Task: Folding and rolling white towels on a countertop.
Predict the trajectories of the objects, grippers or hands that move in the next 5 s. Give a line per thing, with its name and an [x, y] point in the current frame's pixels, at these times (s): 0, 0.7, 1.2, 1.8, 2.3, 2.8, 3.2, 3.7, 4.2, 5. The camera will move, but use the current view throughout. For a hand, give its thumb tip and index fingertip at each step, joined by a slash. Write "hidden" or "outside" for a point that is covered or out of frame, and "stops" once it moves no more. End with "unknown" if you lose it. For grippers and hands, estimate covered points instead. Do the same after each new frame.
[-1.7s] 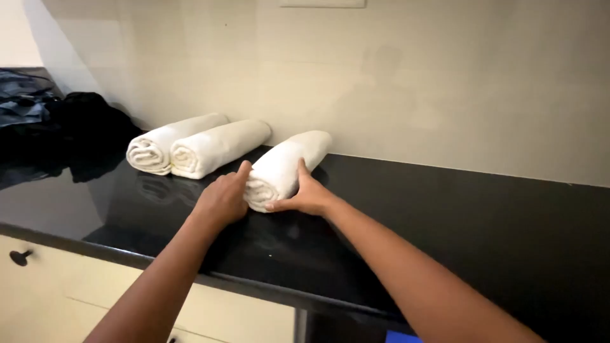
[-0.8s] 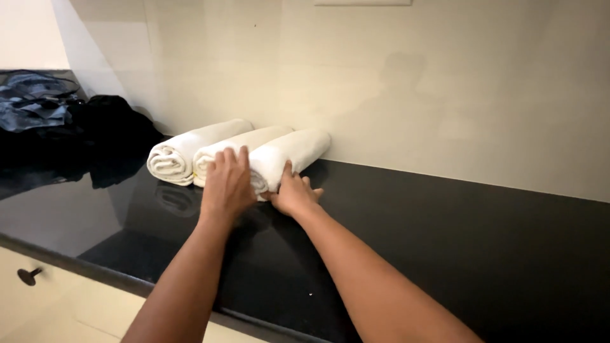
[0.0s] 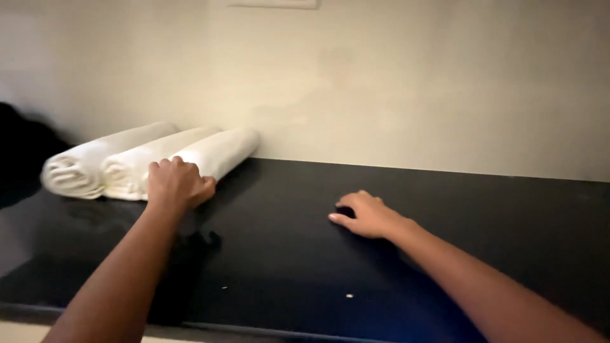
rolled white towel: [212, 155] [229, 164] stops
large loose white towel: hidden hidden hidden hidden [480, 202] [505, 212] [451, 204] [449, 209] [447, 220] [437, 213]
left hand: [210, 178]/[191, 175] [369, 211]/[365, 198] [367, 210]/[363, 197] [368, 209]/[364, 196] [379, 213]/[359, 157] [352, 187]/[350, 169] [292, 164]/[274, 154] [302, 174]/[290, 157] [421, 218]/[425, 204] [387, 167]/[373, 164]
right hand: [332, 217]/[341, 206] outside unknown

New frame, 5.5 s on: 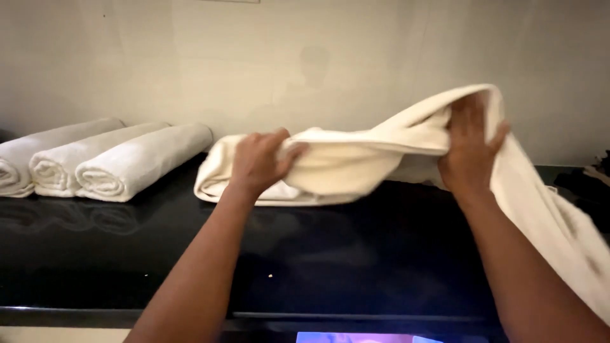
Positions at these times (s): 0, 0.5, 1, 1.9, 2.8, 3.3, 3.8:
large loose white towel: [396, 152] [392, 177] [378, 185] [385, 199] [371, 165] [340, 69] [348, 207]
left hand: [304, 148]/[286, 145] [311, 202]/[322, 181] [224, 119]/[204, 103] [278, 190]/[279, 168] [240, 119]/[224, 93] [121, 14]/[129, 12] [180, 227]/[209, 213]
right hand: [446, 150]/[453, 116] [480, 149]/[486, 137] [420, 231]/[429, 203] [451, 219]/[475, 181] [481, 157]/[482, 148] unknown

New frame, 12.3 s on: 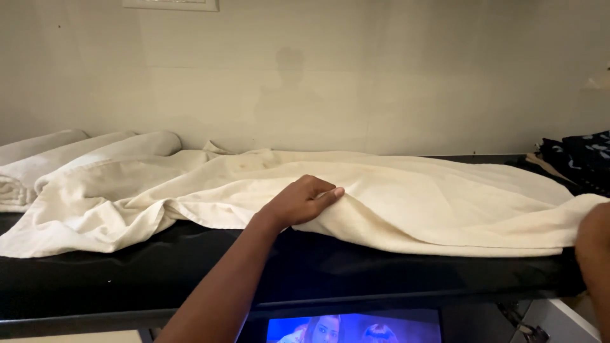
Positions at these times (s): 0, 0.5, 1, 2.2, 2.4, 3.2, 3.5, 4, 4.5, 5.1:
large loose white towel: [334, 200] [335, 199] [325, 192] [290, 193] [293, 193] [354, 199] [369, 199] [376, 198] stops
left hand: [342, 192]/[340, 201] [351, 193]/[342, 196] [320, 195]/[340, 187] outside outside [268, 136]/[273, 115] [321, 205]/[337, 189] [351, 225]/[343, 219] [353, 229]/[346, 222] [352, 223]/[359, 213]

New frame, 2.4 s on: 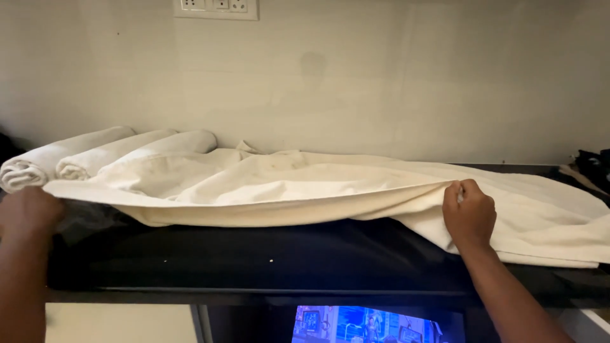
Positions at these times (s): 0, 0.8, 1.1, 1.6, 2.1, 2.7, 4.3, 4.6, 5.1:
large loose white towel: [338, 189] [401, 196] [416, 197] [424, 196] [421, 194] [425, 194] [432, 199] [420, 199] [389, 202]
left hand: [61, 195]/[48, 196] [319, 133]/[324, 113] [366, 201]/[382, 186] [399, 221]/[389, 215] [400, 224]/[392, 218] [400, 218]/[406, 210] [378, 203]/[365, 205] [378, 205]/[366, 208] [376, 200]/[371, 205]
right hand: [454, 182]/[457, 189] [443, 188]/[444, 191] [431, 198]/[431, 200] [416, 214]/[419, 215] [414, 211]/[410, 209] [411, 210]/[412, 207] unknown

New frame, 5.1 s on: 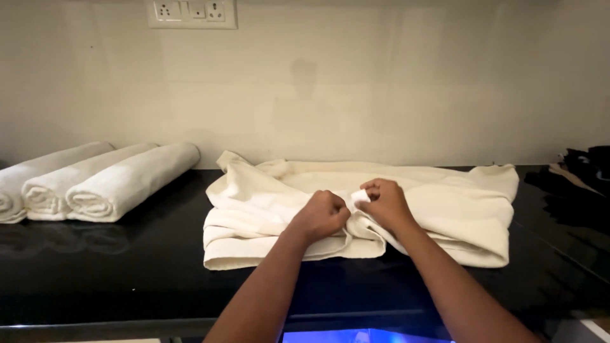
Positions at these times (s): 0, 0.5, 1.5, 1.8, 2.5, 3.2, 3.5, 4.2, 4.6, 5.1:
large loose white towel: [360, 210] [357, 207] [357, 210] [356, 211] [357, 210] [358, 211] [357, 211] [355, 212] [356, 212] [344, 217]
left hand: [346, 209]/[342, 213] [333, 173]/[326, 166] [353, 184]/[353, 175] [355, 182]/[354, 177] [353, 179]/[351, 176] [354, 191]/[352, 180] [361, 191]/[350, 186] [357, 185]/[352, 183] [347, 184]/[344, 181] [298, 158]/[296, 156]
right hand: [359, 205]/[361, 187] [360, 187]/[366, 187] [358, 183]/[357, 183] [361, 182]/[361, 182] [362, 188]/[358, 173] [359, 196]/[365, 199] [360, 193]/[357, 195] [362, 192]/[361, 195] [349, 194]/[356, 203] [307, 168]/[318, 179]

